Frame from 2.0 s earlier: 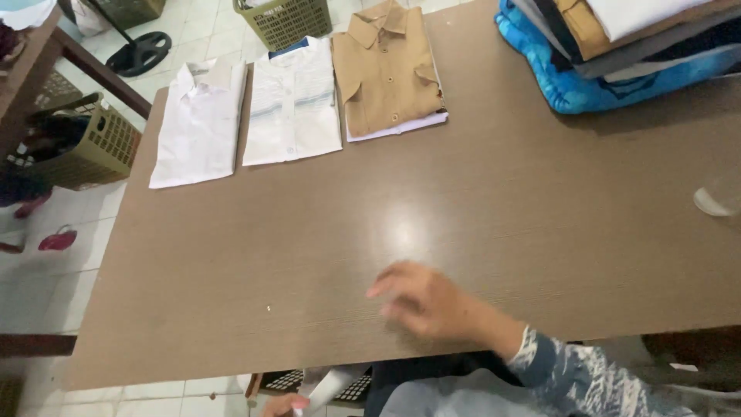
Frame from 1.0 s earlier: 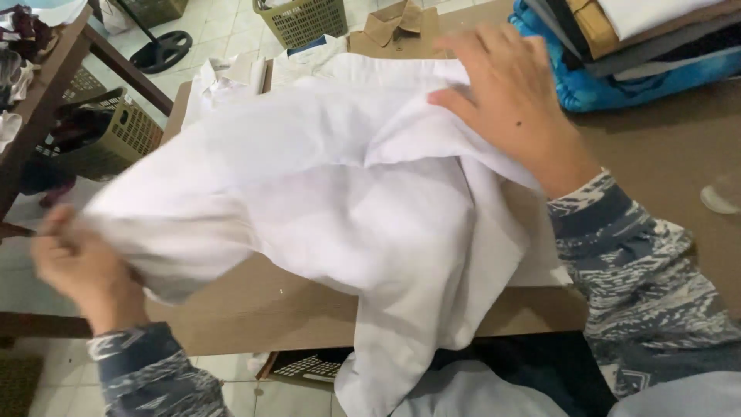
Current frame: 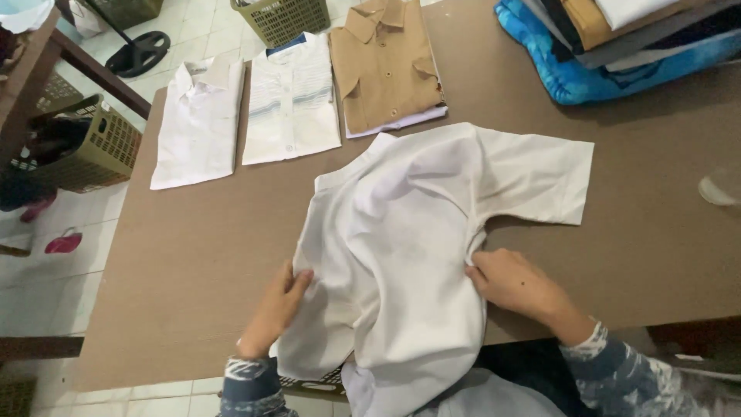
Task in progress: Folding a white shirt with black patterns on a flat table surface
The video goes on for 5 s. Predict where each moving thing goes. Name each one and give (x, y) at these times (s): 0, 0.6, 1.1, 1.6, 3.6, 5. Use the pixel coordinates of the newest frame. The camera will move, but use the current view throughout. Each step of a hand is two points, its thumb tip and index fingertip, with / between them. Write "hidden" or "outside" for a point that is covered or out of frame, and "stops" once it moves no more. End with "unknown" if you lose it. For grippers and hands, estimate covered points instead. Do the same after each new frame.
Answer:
white shirt with black patterns: (405, 243) (320, 226) (497, 302) (465, 240) (469, 226) (452, 231)
right hand: (467, 263)/(489, 276) (383, 256)/(384, 203) (653, 129)/(650, 87) (573, 101)/(593, 55) (430, 252)/(436, 247) unknown

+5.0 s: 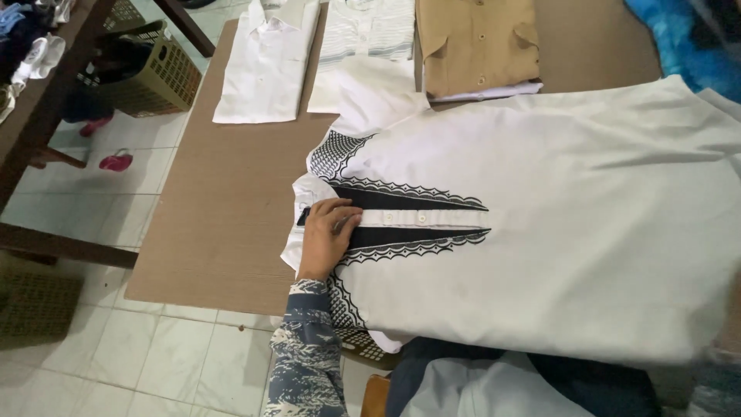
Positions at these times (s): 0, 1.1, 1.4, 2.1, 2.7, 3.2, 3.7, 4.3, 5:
white shirt with black patterns: (521, 220) (526, 215) (532, 215) (546, 213) (548, 212) (547, 212) (544, 211) (562, 223) (528, 235)
left hand: (358, 217)/(360, 210) (360, 198)/(352, 203) (363, 222)/(343, 237) (452, 245)/(450, 236) (453, 272)/(463, 231) (464, 280)/(475, 250) (469, 276)/(474, 244) (462, 274)/(469, 245) (281, 213)/(268, 223)

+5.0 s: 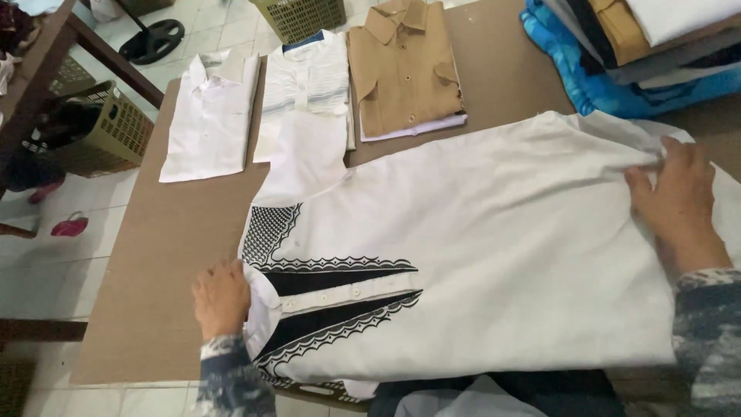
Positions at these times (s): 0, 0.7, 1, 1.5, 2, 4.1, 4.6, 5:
white shirt with black patterns: (480, 255) (401, 172) (439, 213) (477, 255) (473, 256) hidden (450, 266) (470, 258)
left hand: (240, 264)/(230, 276) (92, 113)/(99, 109) unknown
right hand: (627, 172)/(655, 142) (683, 44)/outside unknown

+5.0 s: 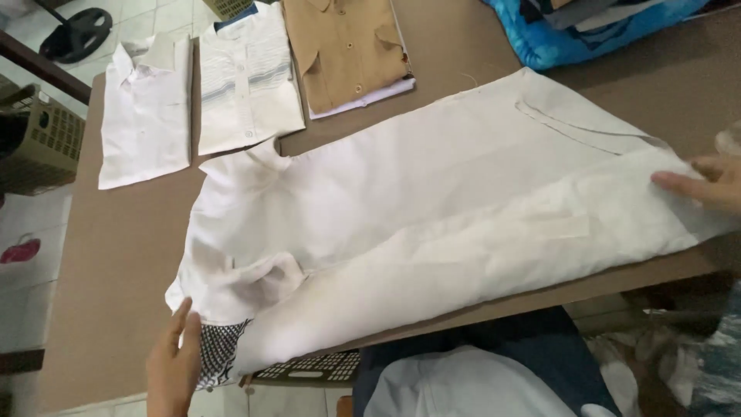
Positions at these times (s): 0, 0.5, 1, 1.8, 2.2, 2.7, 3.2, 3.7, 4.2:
white shirt with black patterns: (434, 226) (435, 230) (427, 232) (420, 230) (397, 244) (376, 241) (413, 239) (409, 234) (426, 235)
left hand: (194, 318)/(189, 301) (194, 354)/(170, 362) (229, 326)/(193, 319) (239, 316)/(220, 291) (240, 293)/(245, 284) (165, 286)/(252, 288) (239, 270)/(243, 284) (229, 260)/(226, 273) (294, 282)/(247, 252)

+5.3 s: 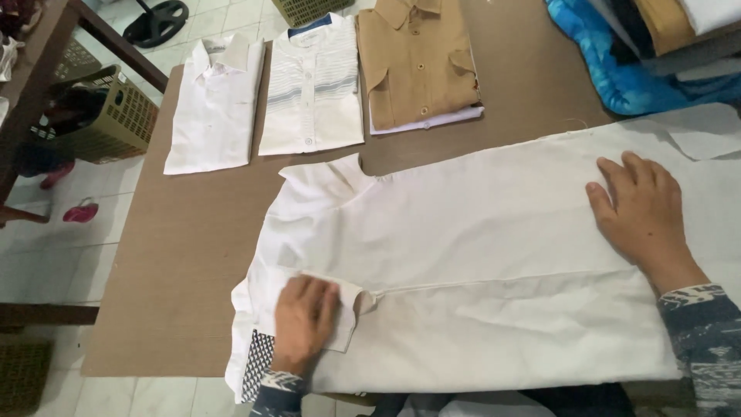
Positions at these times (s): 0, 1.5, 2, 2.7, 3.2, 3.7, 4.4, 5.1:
white shirt with black patterns: (475, 266) (490, 308) (504, 306) (521, 311) (441, 318) (434, 314) (462, 305) (361, 335)
left hand: (334, 287)/(327, 288) (274, 372)/(278, 356) (242, 337)/(231, 323) (252, 275)/(252, 297) (268, 303)/(251, 289) (412, 327)/(392, 284) (439, 330)/(456, 317) (247, 329)/(273, 319)

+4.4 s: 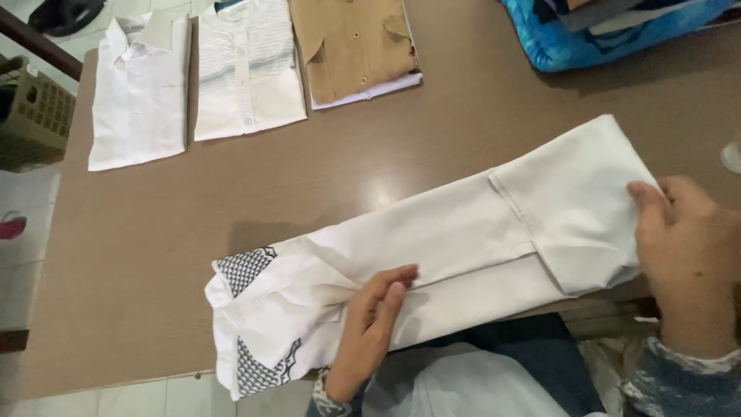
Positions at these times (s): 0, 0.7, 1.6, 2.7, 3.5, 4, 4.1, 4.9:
white shirt with black patterns: (423, 261) (330, 306) (327, 289) (384, 236) (400, 242) stops
left hand: (400, 283)/(417, 271) (209, 314)/(238, 302) (270, 302)/(300, 347) (299, 180)/(288, 136) (339, 221)/(340, 218) (336, 225)/(338, 221) (339, 223)/(337, 219) (385, 206)/(390, 189)
right hand: (638, 187)/(652, 189) (463, 318)/(445, 301) (389, 274)/(376, 262) (386, 179)/(352, 154) (416, 184)/(406, 183) (419, 182)/(409, 184) (418, 181)/(409, 183) (423, 166)/(411, 158)

